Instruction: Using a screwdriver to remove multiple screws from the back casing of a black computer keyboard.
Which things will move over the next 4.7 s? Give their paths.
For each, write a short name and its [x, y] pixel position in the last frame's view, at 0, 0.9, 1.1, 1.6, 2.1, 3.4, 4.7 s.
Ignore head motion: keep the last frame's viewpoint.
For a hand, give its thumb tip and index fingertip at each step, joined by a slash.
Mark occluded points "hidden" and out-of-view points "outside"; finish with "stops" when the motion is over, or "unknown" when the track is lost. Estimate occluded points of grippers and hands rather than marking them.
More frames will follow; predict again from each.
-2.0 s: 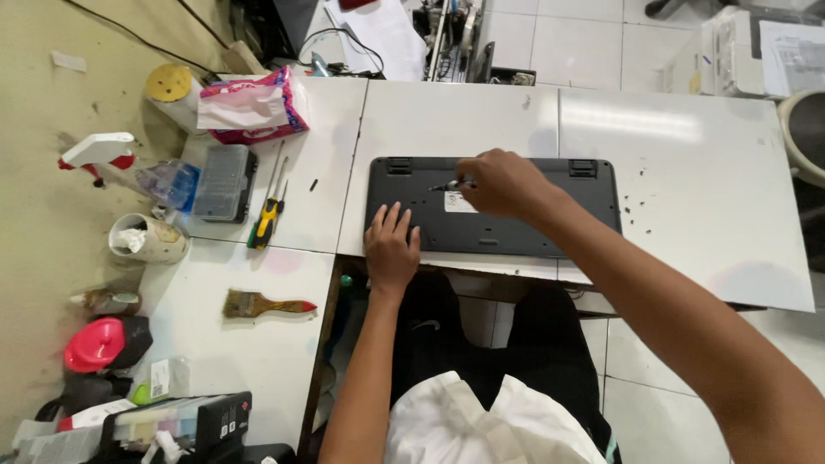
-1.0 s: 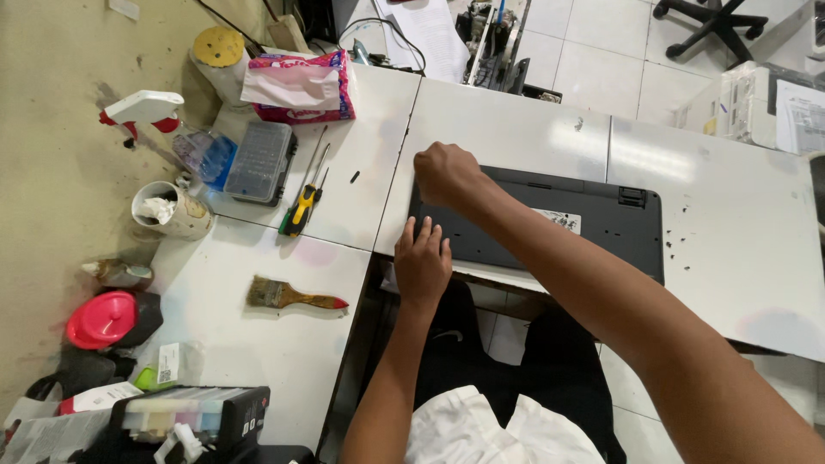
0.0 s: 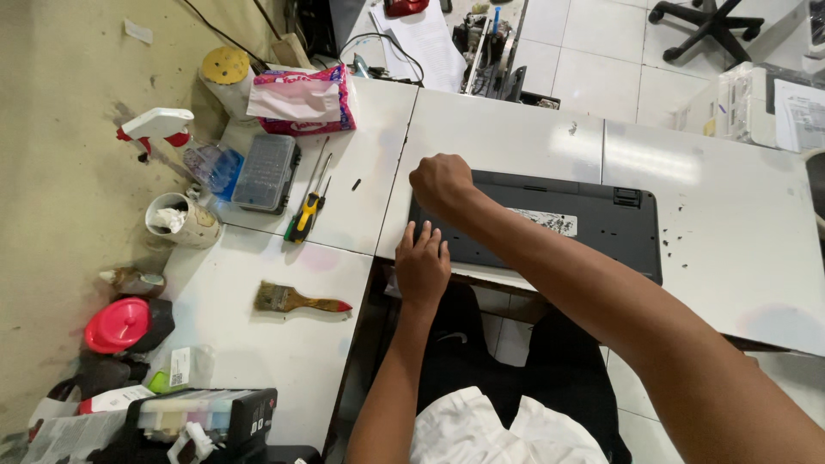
black and silver precision screwdriver: [419, 187] [421, 207] [431, 200] [460, 182] [493, 162] outside [737, 213]
left hand: [443, 243]/[437, 230] [429, 210]/[420, 205] [426, 209]/[424, 205] [421, 210]/[425, 214] [420, 209]/[424, 216] [646, 235]/[645, 237] [554, 253]/[557, 177]
right hand: [434, 190]/[436, 195] [436, 190]/[443, 194] [436, 187]/[443, 191] [435, 184]/[438, 190] [492, 168]/[492, 160] outside [739, 217]/[740, 208]

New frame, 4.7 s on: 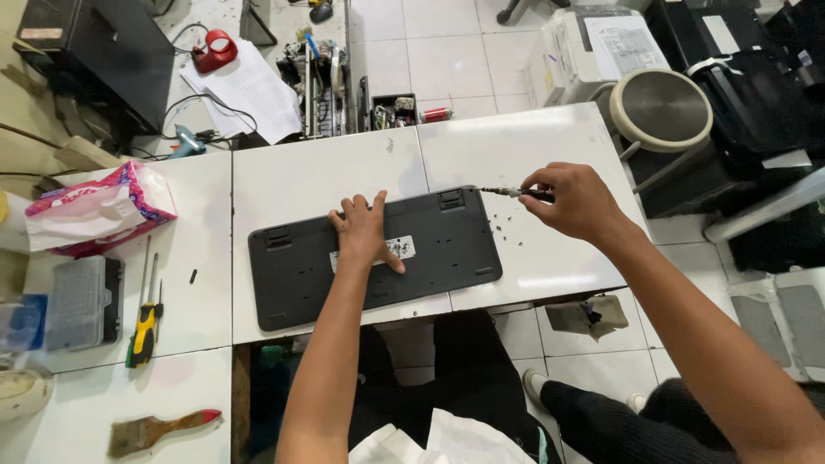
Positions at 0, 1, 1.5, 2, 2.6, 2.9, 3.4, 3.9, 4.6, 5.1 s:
black computer keyboard: [375, 256] [375, 252] [376, 255] [365, 255] stops
black and silver precision screwdriver: [522, 193] [490, 189] [461, 185] [286, 221] [253, 223] [250, 236] hidden hidden hidden hidden
left hand: [403, 273]/[382, 197] [404, 267]/[380, 198] [404, 262]/[376, 205] [326, 275]/[300, 246] [324, 277]/[297, 248] [325, 276]/[301, 249] [328, 279]/[303, 249] [328, 278]/[303, 248] [327, 280]/[303, 251] [298, 279]/[303, 252]
right hand: [523, 197]/[524, 187] [494, 199]/[494, 187] [463, 194]/[465, 185] [291, 221]/[284, 218] [252, 225]/[251, 221] [256, 230]/[257, 227] [210, 236]/[213, 238] [228, 227]/[237, 225] [225, 229]/[232, 229] [232, 224]/[240, 226]

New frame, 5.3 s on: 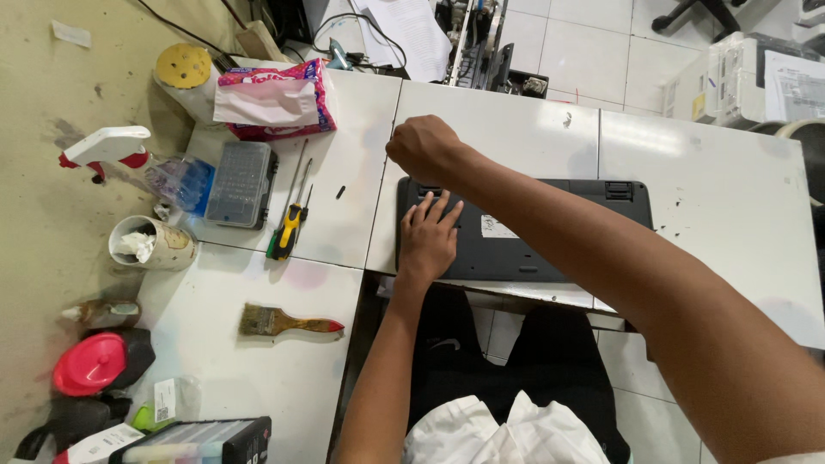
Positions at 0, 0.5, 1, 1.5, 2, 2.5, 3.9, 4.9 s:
black computer keyboard: [523, 229] [525, 229] [525, 229] [522, 230] [527, 228] [528, 228] [522, 232] [540, 229]
black and silver precision screwdriver: hidden [416, 172] [416, 170] [427, 163] [426, 166] hidden [586, 155] [679, 215]
left hand: [452, 229]/[462, 204] [433, 233]/[460, 215] [444, 237]/[463, 217] [422, 210]/[425, 210] [421, 200]/[405, 188] [421, 200]/[404, 189] [544, 188]/[538, 181] [618, 209]/[631, 200]
right hand: [407, 158]/[415, 160] [407, 161]/[429, 156] [422, 159]/[424, 160] [433, 161]/[429, 156] [432, 162]/[430, 161] [415, 155]/[416, 160] [586, 155]/[591, 153] [686, 230]/[681, 212]

